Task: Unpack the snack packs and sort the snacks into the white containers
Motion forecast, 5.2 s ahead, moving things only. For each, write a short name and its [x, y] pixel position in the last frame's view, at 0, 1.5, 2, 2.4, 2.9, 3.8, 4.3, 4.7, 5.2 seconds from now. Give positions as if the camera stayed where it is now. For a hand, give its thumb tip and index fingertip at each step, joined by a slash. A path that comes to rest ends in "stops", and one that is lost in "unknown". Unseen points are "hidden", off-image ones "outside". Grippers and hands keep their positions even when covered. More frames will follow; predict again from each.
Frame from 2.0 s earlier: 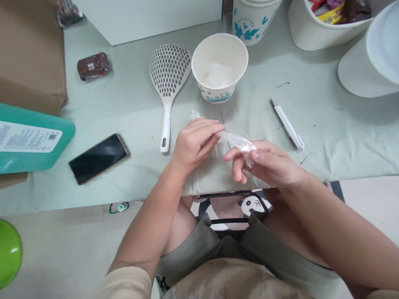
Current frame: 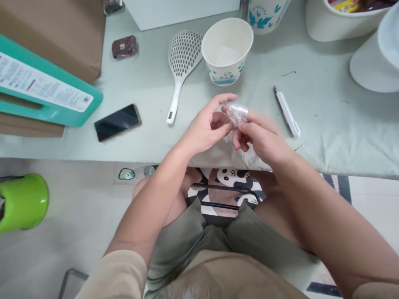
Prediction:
clear plastic wrap strip: [238, 115] [226, 109] [229, 111] [229, 106] [220, 51] hidden hidden hidden hidden
white slotted strainer spoon: [183, 65] [183, 65] [183, 65] [183, 65] [183, 65] [138, 46] [90, 33] outside [121, 26]
wrapped dark snack pack with round logo: [113, 6] [113, 6] [113, 6] [113, 6] [113, 6] [113, 6] [113, 6] [116, 18] [119, 31]
left hand: [236, 129]/[237, 101] [226, 113]/[232, 100] [234, 111]/[233, 111] [230, 103]/[232, 109] [188, 73]/[193, 86] [153, 93]/[149, 86] [90, 80]/[103, 70] [88, 86]/[101, 70] [87, 88]/[98, 70]
right hand: [231, 126]/[220, 124] [231, 113]/[232, 105] [230, 112]/[229, 113] [226, 104]/[230, 112] [231, 42]/[241, 25] [144, 110]/[150, 109] [119, 74]/[124, 78] [106, 30]/[106, 36] [123, 49]/[126, 40]

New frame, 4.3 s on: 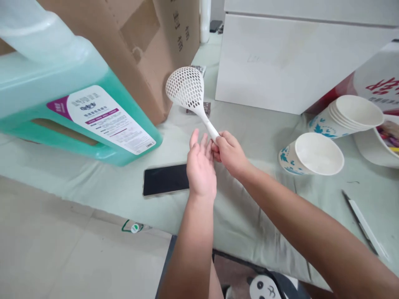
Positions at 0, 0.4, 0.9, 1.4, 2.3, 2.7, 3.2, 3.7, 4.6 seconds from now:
white slotted strainer spoon: [190, 96] [197, 71] [199, 88] [203, 120] [256, 136] stops
brown snack packet with red candy: [203, 109] [203, 109] [203, 109] [203, 109] [203, 109] [197, 130] [291, 202] [333, 204] [309, 192]
wrapped dark snack pack with round logo: [198, 71] [195, 79] [192, 89] [193, 125] [197, 109] stops
clear plastic wrap sheet: [196, 107] [196, 107] [196, 107] [196, 107] [196, 107] [197, 131] [288, 202] [330, 204] [306, 191]
left hand: [193, 143]/[196, 129] [182, 142]/[189, 126] [181, 145]/[188, 126] [193, 142]/[196, 122] [183, 154]/[191, 161] [179, 154]/[190, 161] [233, 151]/[244, 164] [367, 202]/[339, 179] [361, 208]/[327, 182]
right hand: [211, 137]/[216, 142] [201, 95]/[201, 100] [205, 109]/[205, 101] [217, 157]/[212, 158] [243, 166]/[235, 159] [203, 138]/[197, 128] [293, 201]/[285, 193] [355, 209]/[326, 194] [356, 216]/[335, 203]

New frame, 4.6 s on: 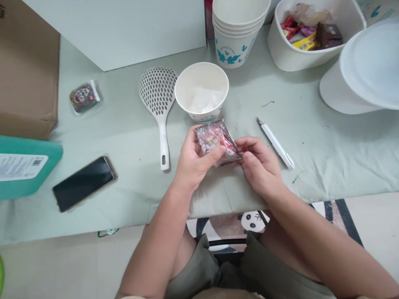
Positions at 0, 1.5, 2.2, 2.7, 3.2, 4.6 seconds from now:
brown snack packet with red candy: [218, 143] [235, 151] [230, 151] [221, 142] [210, 138] [217, 148]
white utility knife: [276, 144] [252, 178] [245, 175] [240, 177] [237, 181] [271, 148]
clear plastic wrap sheet: [218, 143] [235, 152] [230, 151] [221, 142] [210, 139] [217, 153]
left hand: [226, 146]/[210, 129] [242, 158]/[240, 152] [234, 153]/[230, 138] [223, 141]/[215, 129] [206, 131]/[204, 125] [218, 140]/[210, 135]
right hand: [241, 152]/[232, 145] [245, 170]/[238, 167] [235, 170]/[235, 174] [233, 174]/[230, 177] [227, 178]/[227, 180] [244, 158]/[245, 153]

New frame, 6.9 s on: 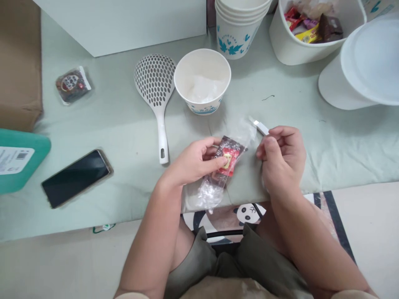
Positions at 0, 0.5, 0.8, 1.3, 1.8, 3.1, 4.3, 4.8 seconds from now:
brown snack packet with red candy: [227, 159] [231, 153] [236, 150] [236, 151] [236, 151] [233, 156] [254, 142] [245, 147]
clear plastic wrap sheet: [219, 170] [229, 162] [229, 165] [227, 167] [226, 167] [216, 157] [238, 144] [226, 154]
left hand: [234, 160]/[230, 148] [232, 153]/[232, 140] [234, 154]/[214, 150] [231, 152]/[223, 157] [231, 149]/[232, 155] [201, 119]/[203, 132] [233, 170]/[215, 170] [230, 143]/[219, 142]
right hand: [265, 137]/[266, 136] [233, 156]/[235, 142] [228, 157]/[239, 144] [224, 159]/[237, 145] [223, 160]/[235, 146] [232, 156]/[233, 145] [258, 136]/[257, 138] [250, 144]/[252, 130]

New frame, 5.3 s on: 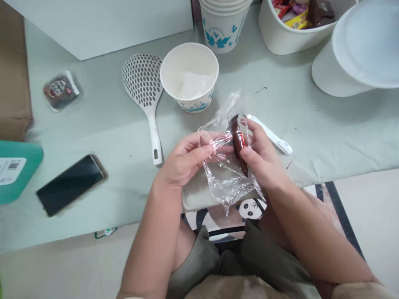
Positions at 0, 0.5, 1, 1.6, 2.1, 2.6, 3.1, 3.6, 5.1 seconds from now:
brown snack packet with red candy: [239, 145] [256, 142] [246, 149] [254, 145] [256, 140] [258, 144] [241, 151] [244, 144] [284, 133]
clear plastic wrap sheet: [224, 162] [222, 150] [213, 162] [208, 149] [205, 149] [204, 153] [188, 156] [183, 156] [238, 162]
left hand: [222, 147]/[211, 155] [200, 124]/[190, 139] [200, 121]/[195, 136] [161, 112]/[168, 126] [146, 103]/[155, 124] [140, 99]/[150, 124] [121, 106]/[140, 126] [113, 113]/[130, 124] [238, 133]/[233, 130]
right hand: [236, 148]/[236, 121] [255, 143]/[249, 128] [240, 141]/[237, 142] [253, 130]/[248, 129] [264, 122]/[249, 127] [264, 125]/[248, 132] [251, 130]/[230, 134] [254, 128]/[239, 124] [308, 111]/[284, 118]

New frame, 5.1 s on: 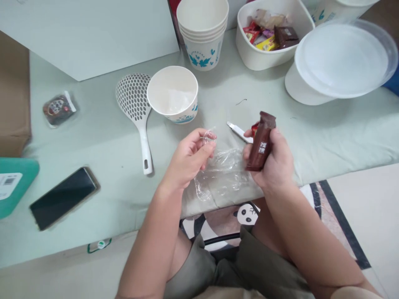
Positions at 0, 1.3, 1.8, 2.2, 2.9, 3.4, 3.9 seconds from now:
brown snack packet with red candy: [260, 142] [256, 32] stops
clear plastic wrap sheet: [219, 170] [217, 159] [199, 171] [197, 180] [198, 168] [182, 151] [178, 154]
left hand: [217, 144]/[214, 141] [199, 122]/[193, 128] [191, 138]/[180, 146] [169, 143]/[166, 151] [151, 125]/[156, 137] [119, 130]/[127, 137] [110, 133]/[112, 142]
right hand: [274, 123]/[258, 129] outside/[288, 3] [214, 148]/[219, 119] [207, 151]/[205, 146] [245, 126]/[245, 118] [223, 144]/[230, 126] [216, 150]/[225, 127]

